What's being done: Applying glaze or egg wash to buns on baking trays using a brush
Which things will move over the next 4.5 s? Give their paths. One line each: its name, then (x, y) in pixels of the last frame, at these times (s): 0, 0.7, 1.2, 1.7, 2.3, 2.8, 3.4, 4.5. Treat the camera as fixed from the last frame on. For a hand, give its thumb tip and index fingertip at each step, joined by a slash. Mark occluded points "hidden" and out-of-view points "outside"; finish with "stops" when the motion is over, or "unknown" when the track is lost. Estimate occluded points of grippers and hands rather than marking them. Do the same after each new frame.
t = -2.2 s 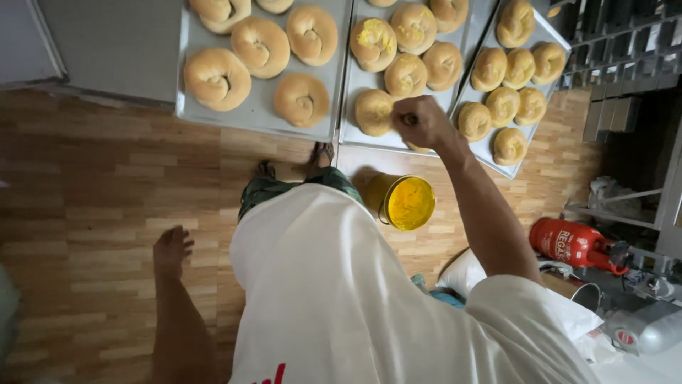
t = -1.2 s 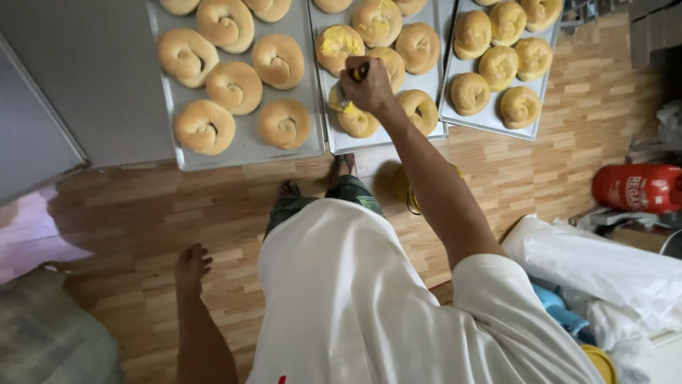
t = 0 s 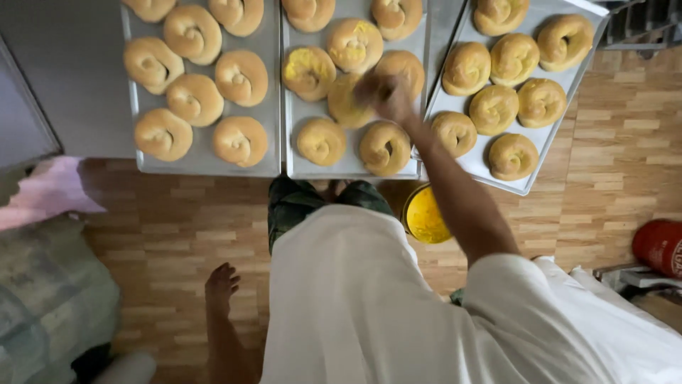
pastry brush with black and yellow handle: (368, 94) (314, 97) (386, 103) (421, 74) (434, 65) (449, 65) (393, 89) (363, 125)
left hand: (228, 268)/(229, 261) (219, 239)/(220, 236) (209, 239)/(213, 237) (215, 244)/(217, 241) (217, 245)/(219, 242) (213, 248)/(221, 246) (225, 242)/(225, 240) (226, 252)/(227, 249)
right hand: (368, 94)/(369, 90) (314, 104)/(314, 95) (388, 107)/(385, 112) (427, 58)/(431, 81) (445, 56)/(444, 73) (453, 60)/(448, 67) (390, 93)/(395, 107) (356, 130)/(362, 131)

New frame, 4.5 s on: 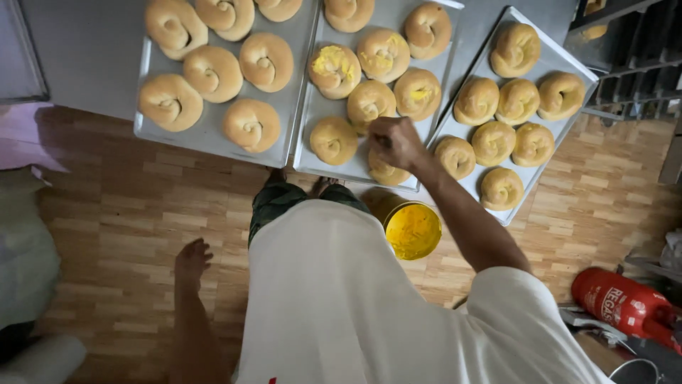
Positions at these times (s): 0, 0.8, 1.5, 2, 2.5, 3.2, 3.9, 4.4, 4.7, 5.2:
pastry brush with black and yellow handle: (375, 135) (391, 56) (410, 110) (443, 60) (457, 110) (441, 105) (447, 58) (421, 62) (452, 44) (469, 48)
left hand: (204, 239)/(203, 237) (184, 208)/(187, 205) (178, 217)/(187, 218) (177, 210)/(183, 208) (189, 236)/(194, 235) (196, 225)/(197, 222) (203, 220)/(204, 217) (202, 221)/(200, 217) (198, 212)/(198, 208) (196, 203)/(196, 203)
right hand: (368, 139)/(373, 141) (397, 40)/(395, 32) (420, 97)/(426, 107) (427, 66)/(431, 75) (460, 110)/(458, 111) (441, 99)/(438, 105) (444, 53)/(459, 61) (421, 55)/(419, 61) (460, 26)/(461, 17) (478, 34)/(487, 31)

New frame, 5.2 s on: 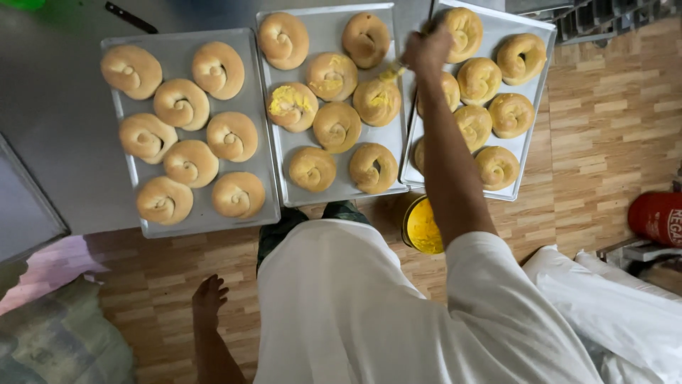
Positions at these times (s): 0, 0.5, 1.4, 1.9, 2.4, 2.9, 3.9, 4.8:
pastry brush with black and yellow handle: (412, 51) (430, 64) (359, 8) (315, 49) (316, 69) (368, 68) (347, 52) (312, 90)
left hand: (217, 276)/(218, 275) (212, 278)/(216, 276) (211, 294)/(215, 286) (197, 285)/(200, 284) (193, 281)/(198, 279) (205, 289)/(209, 286) (204, 279)/(208, 278) (192, 273)/(196, 272)
right hand: (414, 36)/(423, 29) (420, 60)/(423, 68) (342, 14)/(345, 3) (313, 48)/(313, 61) (304, 64)/(316, 76) (368, 69)/(363, 73) (338, 54)/(347, 60) (316, 82)/(320, 88)

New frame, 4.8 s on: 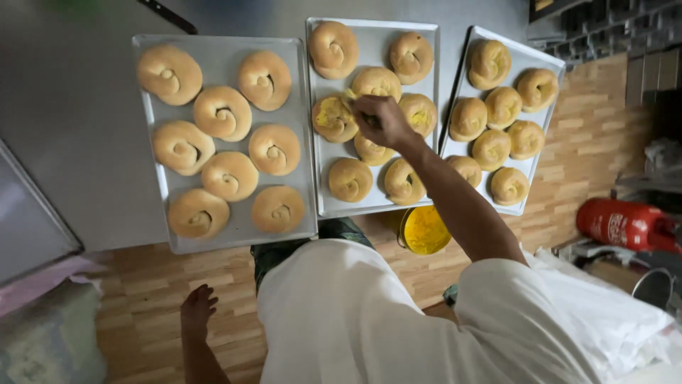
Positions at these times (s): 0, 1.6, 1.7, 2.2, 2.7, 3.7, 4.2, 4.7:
pastry brush with black and yellow handle: (360, 111) (418, 34) (419, 30) (415, 26) (444, 81) (431, 22) (434, 77) (442, 76)
left hand: (208, 287)/(209, 285) (266, 326)/(261, 310) (267, 330)/(259, 307) (261, 310)/(258, 296) (263, 314)/(259, 303) (261, 303)/(260, 298) (256, 304)/(253, 296) (259, 290)/(254, 281)
right hand: (366, 103)/(368, 110) (410, 33)/(412, 33) (413, 30)/(417, 38) (407, 26)/(413, 34) (446, 74)/(448, 84) (423, 39)/(434, 36) (439, 72)/(444, 84) (460, 69)/(456, 78)

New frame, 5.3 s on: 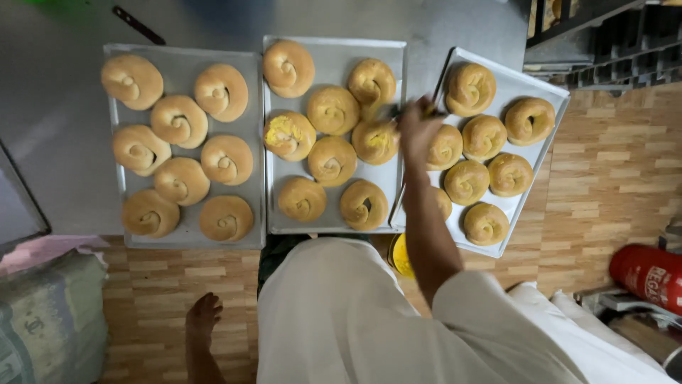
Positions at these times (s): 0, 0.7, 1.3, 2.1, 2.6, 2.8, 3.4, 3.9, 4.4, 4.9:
pastry brush with black and yellow handle: (401, 113) (397, 51) (380, 90) (395, 93) (305, 101) (261, 158) (298, 157) (274, 169) (270, 108) (299, 154)
left hand: (215, 300)/(220, 293) (215, 290)/(215, 288) (218, 308)/(221, 298) (212, 303)/(212, 298) (209, 305)/(211, 301) (205, 306)/(209, 303) (189, 314)/(193, 307) (149, 309)/(158, 304) (167, 312)/(176, 309) (180, 307)/(186, 302)
right hand: (413, 101)/(416, 110) (392, 50)/(397, 52) (375, 96)/(373, 96) (392, 89)/(399, 100) (295, 104)/(296, 112) (267, 158)/(262, 159) (294, 149)/(299, 164) (280, 172)/(274, 178) (266, 100)/(268, 110) (295, 156)/(300, 162)

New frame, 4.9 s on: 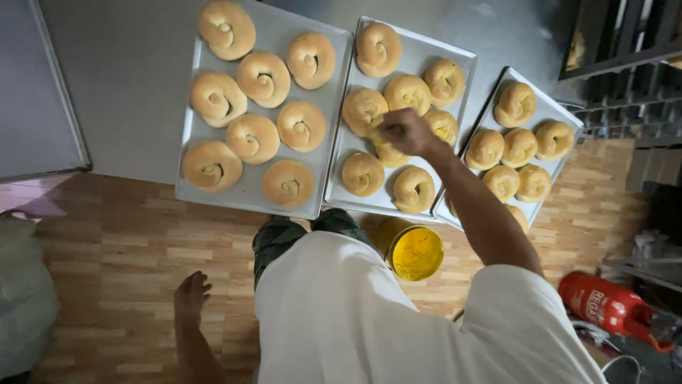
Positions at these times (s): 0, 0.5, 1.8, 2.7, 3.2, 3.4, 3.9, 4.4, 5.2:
pastry brush with black and yellow handle: (384, 130) (368, 121) (428, 33) outside (430, 28) (368, 83) (386, 71) (393, 38) (416, 41)
left hand: (200, 275)/(202, 272) (194, 273)/(194, 268) (212, 294)/(214, 292) (217, 292)/(218, 293) (219, 313)/(225, 307) (232, 312)/(236, 308) (217, 296)/(218, 289) (221, 301)/(219, 296) (213, 296)/(221, 295)
right hand: (378, 131)/(384, 137) (368, 118)/(378, 133) (421, 36)/(422, 48) outside (421, 30)/(423, 36) (371, 91)/(367, 85) (388, 73)/(386, 77) (385, 49)/(385, 44) (412, 35)/(420, 41)

